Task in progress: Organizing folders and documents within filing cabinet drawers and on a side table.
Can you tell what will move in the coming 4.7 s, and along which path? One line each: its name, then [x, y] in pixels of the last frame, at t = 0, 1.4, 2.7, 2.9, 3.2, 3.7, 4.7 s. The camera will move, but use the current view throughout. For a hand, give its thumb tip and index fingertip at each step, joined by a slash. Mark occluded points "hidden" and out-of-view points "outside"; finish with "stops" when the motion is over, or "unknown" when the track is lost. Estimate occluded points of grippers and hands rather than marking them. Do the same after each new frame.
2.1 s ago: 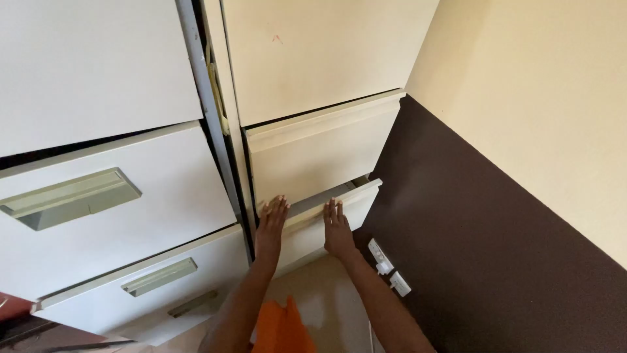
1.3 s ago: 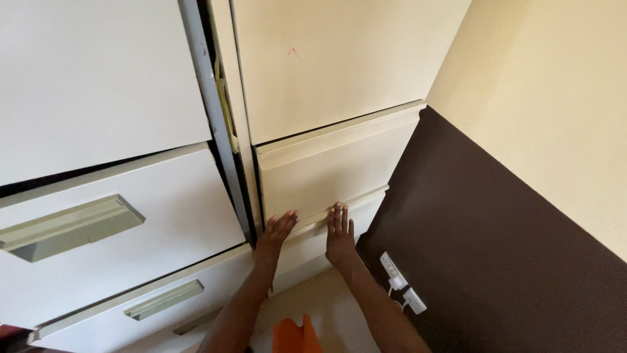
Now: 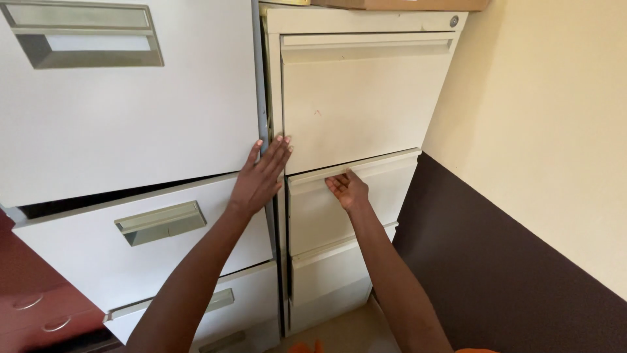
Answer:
cream filing cabinet drawer: [348, 201] [442, 314] [463, 319] stops
white printed paper sheets: hidden [404, 265] [404, 265] [404, 265] [402, 277] [402, 277] [379, 236]
black bookmark: hidden [381, 279] [381, 279] [381, 279] [381, 279] [381, 279] [327, 265]
left hand: [280, 185]/[290, 146] [268, 172]/[288, 151] [272, 175]/[290, 155] [271, 175]/[287, 154] [271, 177]/[286, 154] [269, 173]/[284, 150] [263, 166]/[277, 151]
right hand: [348, 169]/[342, 171] [460, 326]/[448, 323] [563, 266]/[549, 277] [431, 213]/[429, 211] [420, 253]/[432, 251] [407, 259]/[420, 249] [389, 192]/[387, 196]

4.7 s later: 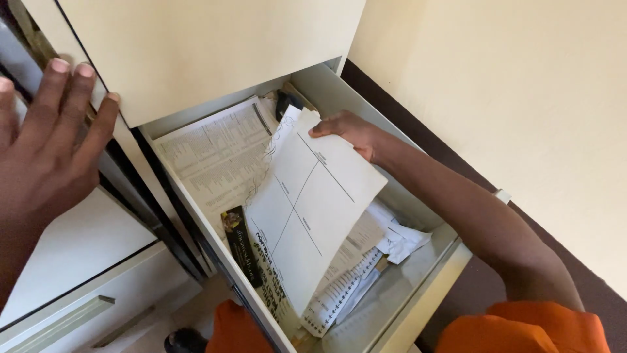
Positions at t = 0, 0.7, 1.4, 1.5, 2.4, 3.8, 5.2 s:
white printed paper sheets: [306, 201] [335, 228] [336, 244] [336, 245] [338, 253] outside outside
black bookmark: [242, 247] [243, 268] stops
left hand: [84, 128]/[105, 95] [102, 141]/[116, 96] [103, 142]/[114, 97] [103, 143]/[114, 100] [105, 147]/[116, 102] [94, 145]/[125, 105] [362, 349]/[360, 295]
right hand: [312, 132]/[310, 136] [342, 173]/[339, 164] [353, 192]/[354, 180] [348, 186]/[348, 171] [331, 200]/[322, 171] [332, 173]/[329, 157] [464, 275]/[423, 257]

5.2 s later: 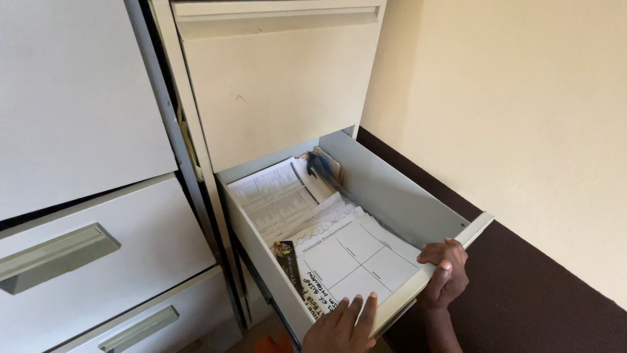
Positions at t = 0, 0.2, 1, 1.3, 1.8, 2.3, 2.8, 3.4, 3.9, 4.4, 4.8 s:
cream filing cabinet drawer: [411, 289] [397, 283] [373, 270] [361, 261] [337, 233] [319, 214] [309, 201] [299, 191] [297, 185] stops
left hand: [378, 342]/[374, 294] [367, 325]/[362, 282] [346, 293]/[340, 256] [334, 275]/[332, 237] [298, 242]/[300, 202] [273, 212]/[286, 174] [263, 202]/[275, 163] [254, 178]/[267, 144] [247, 172]/[264, 142] [250, 175]/[265, 144] [221, 310]/[188, 277]
right hand: [448, 262]/[422, 257] [438, 251]/[412, 249] [414, 226]/[395, 228] [401, 213]/[385, 216] [361, 184]/[352, 188] [337, 163]/[331, 154] [302, 183]/[326, 135] [293, 184]/[316, 122] [289, 177]/[316, 128] [292, 180]/[316, 131] [297, 181]/[311, 135]

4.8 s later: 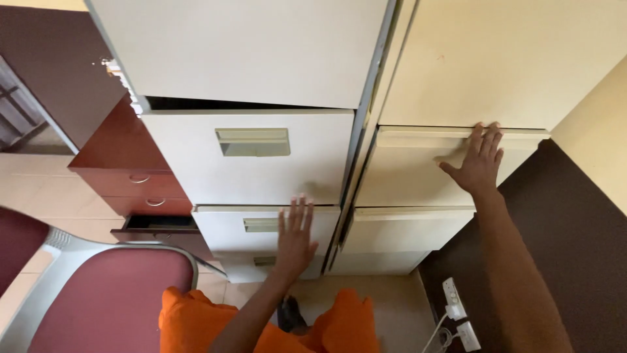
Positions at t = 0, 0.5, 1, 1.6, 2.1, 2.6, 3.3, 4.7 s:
cream filing cabinet drawer: [441, 169] [461, 173] stops
light grey drawer with recessed handle: [265, 230] [274, 227] [273, 233] [270, 256] [269, 274] [271, 282] [270, 305] [275, 308]
left hand: [319, 242]/[309, 202] [258, 228]/[257, 201] [257, 229]/[259, 204] [244, 255]/[253, 238] [244, 280]/[249, 256] [246, 283]/[251, 263] [244, 311]/[250, 286] [260, 305]/[249, 288]
right hand: [438, 165]/[482, 123] [300, 223]/[305, 205] [293, 220]/[304, 207] [293, 255]/[304, 236] [294, 275]/[305, 256] [297, 281]/[307, 263] [298, 303]/[309, 285] [299, 305]/[311, 286]

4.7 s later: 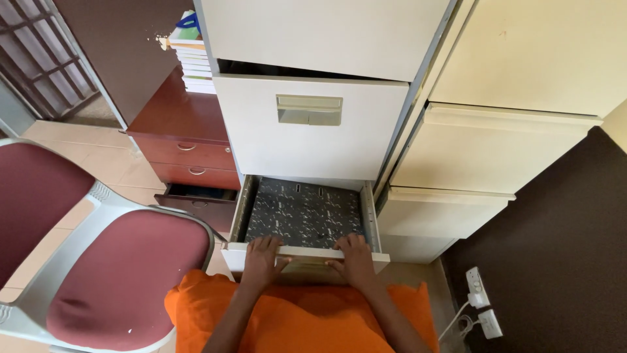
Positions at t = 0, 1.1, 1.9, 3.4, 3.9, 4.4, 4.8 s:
light grey drawer with recessed handle: [306, 262] [302, 289] stops
black speckled binder: [305, 216] [305, 216] [305, 240] [303, 222] [302, 220] [303, 235] [303, 236]
left hand: [290, 261]/[281, 245] [283, 276]/[273, 264] [267, 256]/[247, 245] [232, 224]/[246, 223] [238, 224]/[241, 216] [241, 241]/[245, 217] [269, 255]/[268, 249]
right hand: [326, 264]/[338, 248] [327, 298]/[339, 284] [335, 273]/[346, 259] [342, 249]/[350, 234] [344, 244]/[347, 235] [340, 269]/[344, 260] [333, 270]/[341, 273]

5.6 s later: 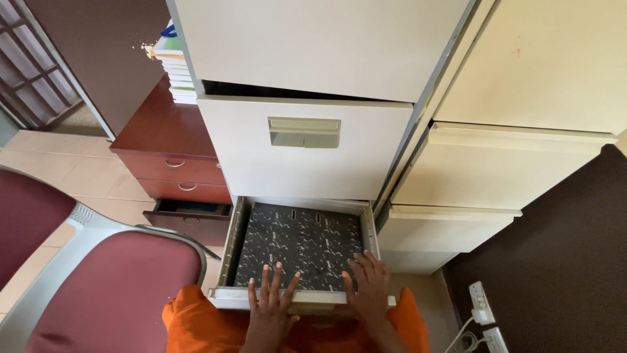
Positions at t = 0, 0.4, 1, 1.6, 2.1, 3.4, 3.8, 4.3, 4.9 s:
light grey drawer with recessed handle: [306, 299] [305, 278] [305, 248] [307, 230] [310, 222] [316, 231] stops
left hand: [304, 322]/[297, 273] [301, 296]/[297, 249] [296, 259]/[296, 217] [282, 221]/[297, 194] [283, 214]/[295, 188] [367, 249]/[367, 208] [387, 282]/[383, 240] [405, 292]/[397, 248] [408, 290]/[404, 248]
right hand: [345, 274]/[351, 262] [337, 257]/[346, 241] [324, 247]/[333, 213] [322, 227]/[334, 194] [321, 215]/[338, 189] [404, 251]/[424, 229] [416, 296]/[431, 278] [488, 328]/[517, 316] [484, 326]/[510, 316]

